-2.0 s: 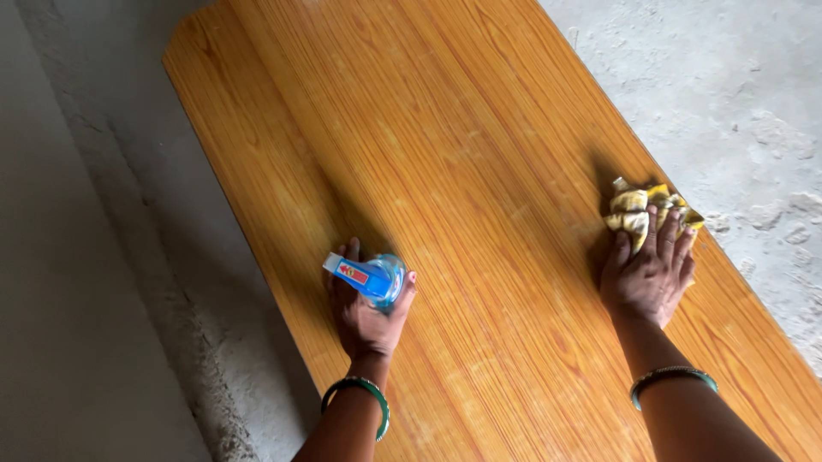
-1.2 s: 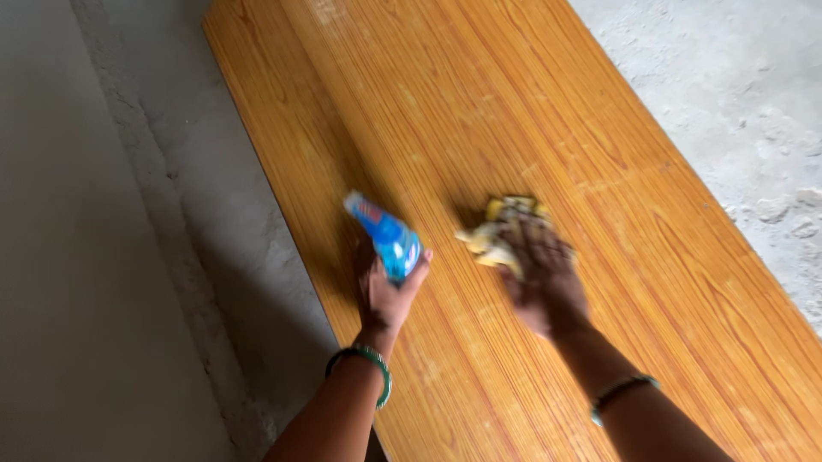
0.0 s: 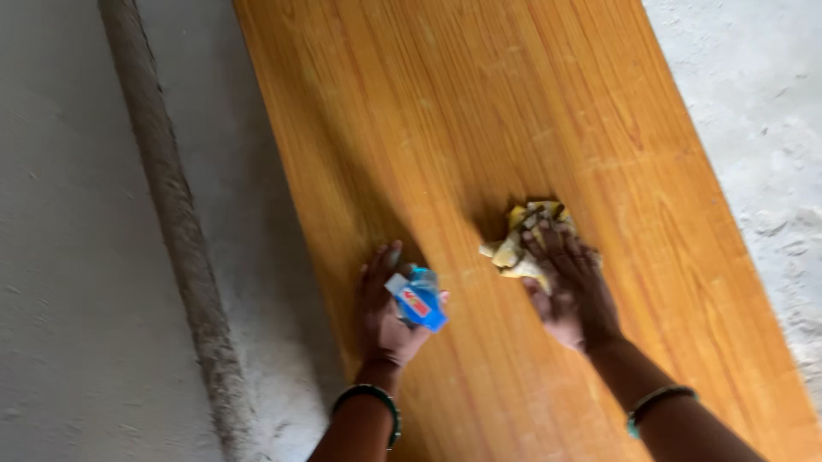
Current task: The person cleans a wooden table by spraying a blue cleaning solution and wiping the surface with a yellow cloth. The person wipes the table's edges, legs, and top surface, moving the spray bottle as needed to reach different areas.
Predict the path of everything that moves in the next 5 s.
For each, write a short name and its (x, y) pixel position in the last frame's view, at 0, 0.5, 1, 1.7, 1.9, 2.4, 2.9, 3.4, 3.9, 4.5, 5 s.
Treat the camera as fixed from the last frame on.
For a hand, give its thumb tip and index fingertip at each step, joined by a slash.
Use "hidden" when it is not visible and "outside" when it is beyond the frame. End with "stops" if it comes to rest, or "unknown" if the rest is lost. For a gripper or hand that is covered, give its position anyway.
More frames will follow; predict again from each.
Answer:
blue spray bottle: (419, 295) (454, 337) (465, 337) (453, 403) outside outside outside outside outside outside outside
yellow cloth: (530, 240) (498, 224) (595, 181) (541, 242) (543, 238) (524, 273) (442, 229) (419, 336) (471, 361) (535, 378) (530, 317)
left hand: (446, 294)/(409, 258) (470, 327)/(428, 283) (482, 325)/(431, 284) (467, 348)/(422, 329) (439, 396)/(397, 405) (450, 430)/(406, 455) (473, 420)/(428, 447) (473, 420)/(440, 438) (453, 414)/(422, 430) (457, 411)/(420, 414) outside
right hand: (531, 277)/(541, 232) (493, 255)/(494, 210) (579, 217)/(598, 171) (540, 276)/(540, 229) (539, 275)/(540, 228) (537, 307)/(526, 259) (447, 257)/(434, 216) (436, 358)/(410, 329) (496, 379)/(461, 354) (560, 390)/(524, 360) (538, 339)/(522, 296)

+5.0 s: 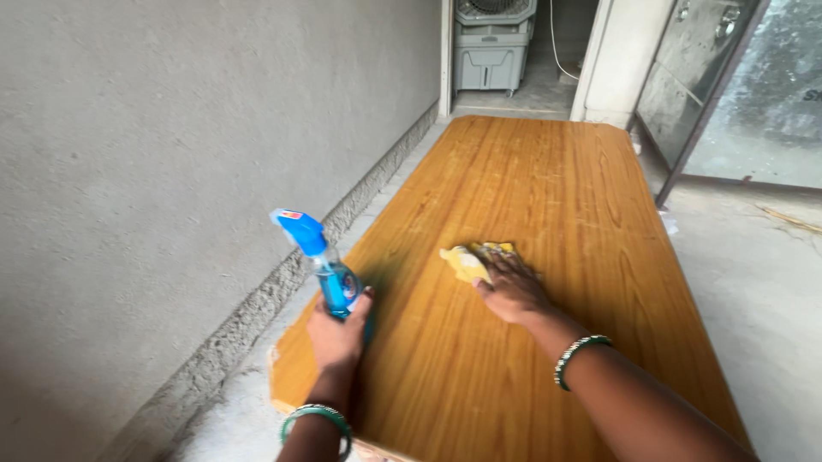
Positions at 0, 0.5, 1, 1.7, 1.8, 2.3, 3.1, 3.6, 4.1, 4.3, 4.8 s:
blue spray bottle: (333, 276) (334, 275) (340, 283) (351, 281) (350, 281) (349, 298) stops
yellow cloth: (480, 262) (419, 314) (551, 317) (463, 349) (475, 348) (525, 310) (524, 403) (541, 396) (507, 455) (534, 436) (477, 418)
left hand: (370, 292)/(350, 295) (371, 293)/(349, 296) (377, 308)/(347, 300) (382, 313)/(358, 306) (383, 312)/(354, 302) (401, 334)/(310, 304) (393, 390)/(326, 373) (631, 417)/(592, 364) outside/(539, 413) outside/(575, 405) (549, 428)/(508, 381)
right hand: (476, 281)/(484, 248) (421, 340)/(424, 297) (551, 343)/(566, 303) (472, 385)/(478, 335) (488, 381)/(490, 329) (528, 338)/(536, 292) (554, 370)/(536, 335) (600, 332)/(593, 309) (610, 336)/(604, 315) (604, 334)/(599, 312) (603, 329)/(598, 308)

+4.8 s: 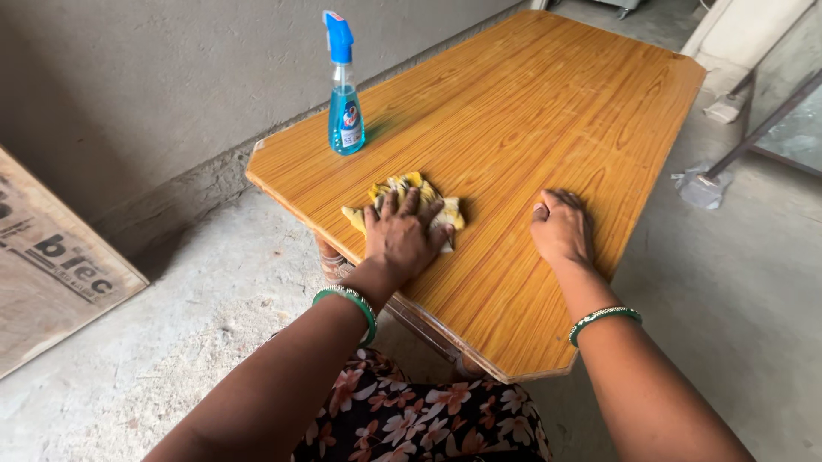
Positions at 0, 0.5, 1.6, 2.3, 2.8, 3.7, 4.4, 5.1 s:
blue spray bottle: (344, 108) (344, 108) (344, 108) (344, 108) (344, 108) (353, 160) (324, 155) (333, 128)
yellow cloth: (406, 209) (396, 211) (343, 185) (317, 173) (304, 165) (291, 156) (271, 159) (284, 154)
left hand: (451, 226)/(440, 199) (438, 227)/(430, 201) (386, 198)/(377, 177) (354, 187)/(347, 165) (344, 173)/(333, 153) (332, 165)/(321, 145) (327, 172)/(312, 148) (325, 163)/(317, 143)
right hand: (539, 204)/(545, 191) (534, 208)/(541, 194) (513, 210)/(517, 188) (510, 209)/(516, 193) (344, 109)/(391, 66) (309, 112)/(317, 111) (268, 128)/(280, 130) (296, 90)/(308, 88)

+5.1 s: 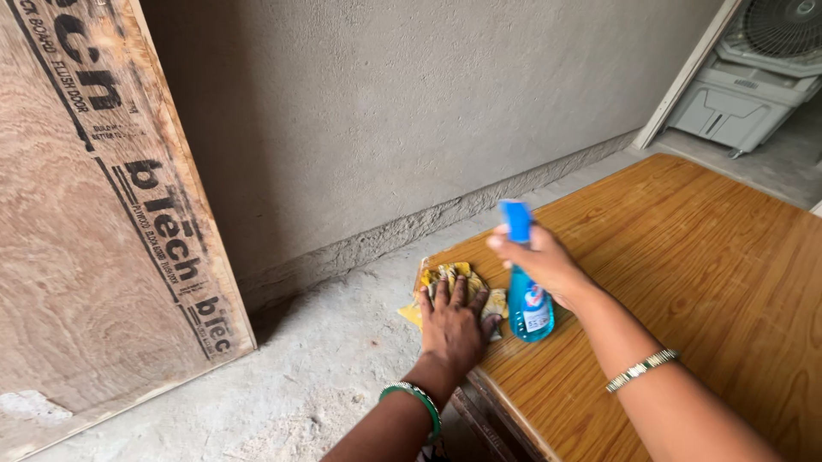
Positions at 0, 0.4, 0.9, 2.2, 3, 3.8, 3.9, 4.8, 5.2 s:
blue spray bottle: (528, 290) (611, 286) (615, 270) (623, 264) stops
yellow cloth: (452, 293) (450, 281) (458, 282) (475, 271) (474, 273) (493, 298) (494, 295) (656, 331) (636, 338)
left hand: (498, 315)/(486, 287) (488, 298)/(478, 274) (502, 302)/(490, 275) (412, 261)/(413, 267) (413, 264)/(422, 283) (429, 269)/(430, 283) (429, 272)/(415, 281) (498, 306)/(467, 279) (496, 303)/(464, 279)
right hand: (493, 242)/(496, 237) (606, 242)/(622, 227) (587, 269)/(617, 256) (463, 284)/(462, 265) (453, 293)/(454, 267) (476, 319)/(479, 287) (472, 313)/(474, 284) (643, 346)/(645, 319) (632, 366)/(622, 343)

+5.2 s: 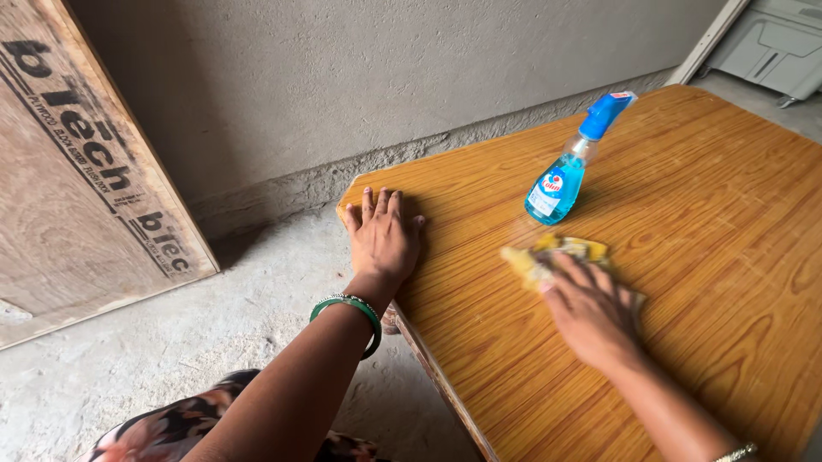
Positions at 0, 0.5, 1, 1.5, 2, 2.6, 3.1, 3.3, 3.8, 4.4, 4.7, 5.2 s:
yellow cloth: (563, 263) (496, 236) (506, 237) (462, 221) (380, 217) (361, 238) (423, 318) (428, 288) (414, 284) (375, 309) (376, 269) (388, 287)
left hand: (419, 217)/(393, 192) (413, 207)/(392, 190) (388, 205)/(353, 183) (361, 222)/(342, 186) (327, 234)/(348, 220) (331, 227)/(358, 223) (305, 220)/(337, 229) (306, 226)/(332, 234) (304, 227)/(330, 238) (302, 225)/(326, 234) (303, 226)/(327, 235) (307, 229)/(330, 243)
right hand: (551, 290)/(551, 269) (479, 261)/(480, 224) (490, 245)/(504, 219) (446, 229)/(465, 207) (365, 225)/(394, 201) (347, 266)/(352, 228) (451, 302)/(448, 299) (456, 273)/(453, 268) (408, 277)/(443, 269) (376, 314)/(394, 286) (376, 291)/(363, 261) (385, 303)/(378, 282)

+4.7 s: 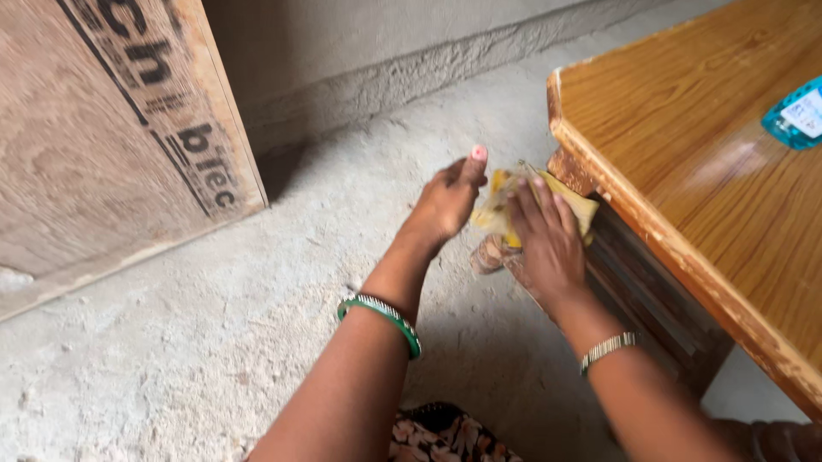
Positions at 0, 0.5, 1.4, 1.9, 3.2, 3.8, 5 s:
yellow cloth: (529, 205) (516, 225) (544, 295) (528, 277) (593, 294) (624, 302) hidden
left hand: (481, 147)/(475, 160) (483, 152)/(478, 171) (490, 156)/(477, 171) (520, 210)/(495, 207) (533, 213)/(511, 210) (569, 184)/(542, 191) (731, 277)/(745, 234)
right hand: (528, 232)/(512, 195) (513, 245)/(500, 219) (569, 313)/(530, 300) (554, 301)/(525, 274) (617, 327)/(572, 292) (660, 343)/(619, 287) (681, 347)/(662, 297)

